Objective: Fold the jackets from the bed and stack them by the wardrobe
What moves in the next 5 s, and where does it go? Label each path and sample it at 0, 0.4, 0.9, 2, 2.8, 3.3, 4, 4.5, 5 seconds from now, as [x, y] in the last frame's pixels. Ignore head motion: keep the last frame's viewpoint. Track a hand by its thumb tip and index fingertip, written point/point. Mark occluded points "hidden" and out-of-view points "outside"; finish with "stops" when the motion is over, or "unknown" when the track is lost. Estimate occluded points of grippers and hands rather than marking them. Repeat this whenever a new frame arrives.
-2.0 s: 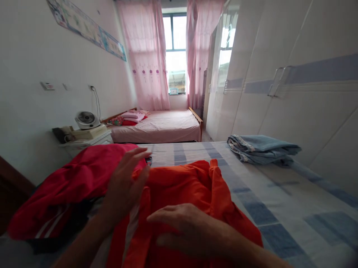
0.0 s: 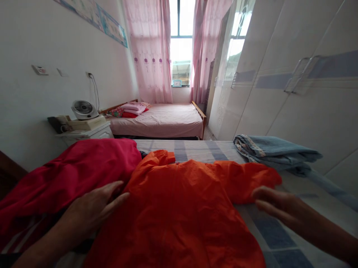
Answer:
orange hooded jacket: [179, 212] [180, 207] [180, 214] [190, 189] [193, 190] [196, 194] [204, 209] [199, 212] [199, 212]
right hand: [258, 203]/[256, 202] [205, 159]/[203, 163] [212, 195]/[204, 187] [228, 174]/[228, 163] [241, 191]/[238, 193] [250, 204]/[247, 197] [290, 219]/[273, 203] [224, 165]/[219, 153] [207, 178]/[205, 170]

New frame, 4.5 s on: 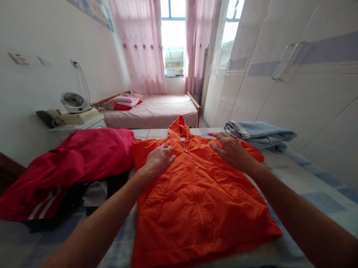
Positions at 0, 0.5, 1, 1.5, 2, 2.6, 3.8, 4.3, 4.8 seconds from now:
orange hooded jacket: [195, 190] [195, 190] [195, 190] [195, 190] [192, 179] [193, 178] [194, 179] [195, 176] [193, 175]
left hand: [175, 155]/[174, 149] [178, 159]/[176, 153] [178, 159]/[176, 153] [174, 159]/[176, 153] [159, 147]/[161, 143] [160, 151]/[164, 150] [163, 178]/[169, 178] [146, 154]/[146, 153] [92, 142]/[87, 131]
right hand: [211, 142]/[208, 133] [199, 158]/[198, 152] stops

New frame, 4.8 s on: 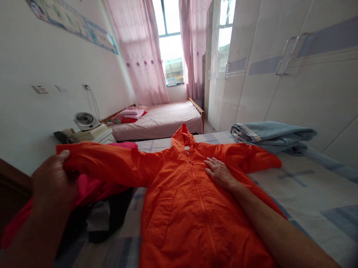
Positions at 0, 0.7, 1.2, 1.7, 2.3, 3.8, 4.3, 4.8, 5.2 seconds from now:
orange hooded jacket: [197, 195] [196, 197] [192, 192] [187, 186] [191, 189] [202, 194] [201, 194] [195, 195] [197, 195]
left hand: [91, 163]/[88, 152] [147, 192]/[155, 181] [151, 184]/[152, 188] [142, 189]/[143, 189] [153, 188]/[154, 175] [194, 197]/[197, 184] [192, 196]/[196, 184] [164, 176]/[170, 172] [178, 184]/[173, 176]
right hand: [206, 169]/[204, 162] [207, 168]/[205, 162] [166, 156]/[171, 158] [167, 143]/[168, 147] [183, 167]/[189, 174] [265, 161]/[273, 165] [259, 127]/[258, 117] [222, 186]/[215, 189] [227, 188]/[221, 191]

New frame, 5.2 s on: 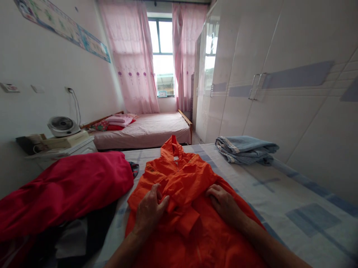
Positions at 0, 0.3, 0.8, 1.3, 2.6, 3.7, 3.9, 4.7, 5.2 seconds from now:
orange hooded jacket: [185, 205] [185, 206] [184, 206] [186, 202] [185, 182] [184, 199] [185, 200] [183, 193] [180, 193]
left hand: [167, 195]/[162, 187] [169, 207]/[174, 191] [164, 215]/[167, 210] [187, 162]/[187, 165] [205, 178]/[206, 166] [174, 194]/[172, 193] [181, 206]/[177, 205] [192, 205]/[196, 194] [171, 221]/[181, 205]
right hand: [212, 197]/[207, 199] [212, 197]/[208, 200] [215, 194]/[208, 196] [216, 184]/[211, 181] [215, 187]/[209, 177] [216, 184]/[211, 178] [217, 184]/[211, 179] [200, 181]/[196, 174] [202, 232]/[184, 211]

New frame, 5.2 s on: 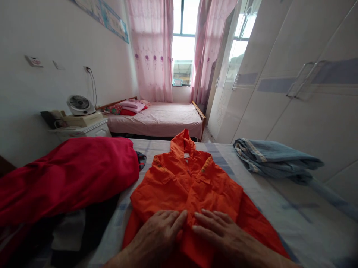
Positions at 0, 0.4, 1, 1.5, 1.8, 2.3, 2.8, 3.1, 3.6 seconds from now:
orange hooded jacket: [190, 205] [193, 210] [194, 213] [194, 213] [194, 213] [194, 213] [178, 177] [172, 171] [183, 197]
left hand: [175, 233]/[189, 215] [162, 228]/[179, 219] [159, 253]/[189, 238] outside/[194, 259] [209, 245]/[207, 236] [204, 213]/[204, 194] [204, 196]/[202, 193] [201, 197]/[202, 193] [197, 206]/[204, 195]
right hand: [215, 265]/[194, 230] [226, 245]/[207, 234] [234, 261]/[211, 244] [235, 254]/[211, 239] [223, 188]/[216, 175] [201, 147]/[202, 144] [181, 140]/[187, 138] [187, 131]/[187, 129] [228, 181]/[215, 175]

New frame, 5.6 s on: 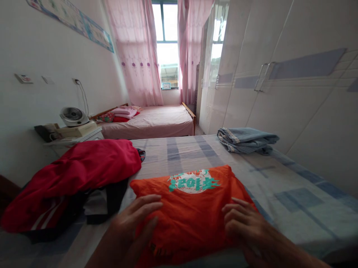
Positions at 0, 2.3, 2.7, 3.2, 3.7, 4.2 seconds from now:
orange hooded jacket: [190, 212] [284, 178] [273, 174] stops
left hand: [162, 213]/[170, 200] [231, 187]/[236, 179] [189, 185]/[192, 178] [192, 188]/[193, 177] [191, 187]/[193, 178] [188, 186]/[192, 178]
right hand: [236, 231]/[227, 235] [312, 164]/[310, 158] [215, 159]/[213, 151] [194, 169]/[192, 164] stops

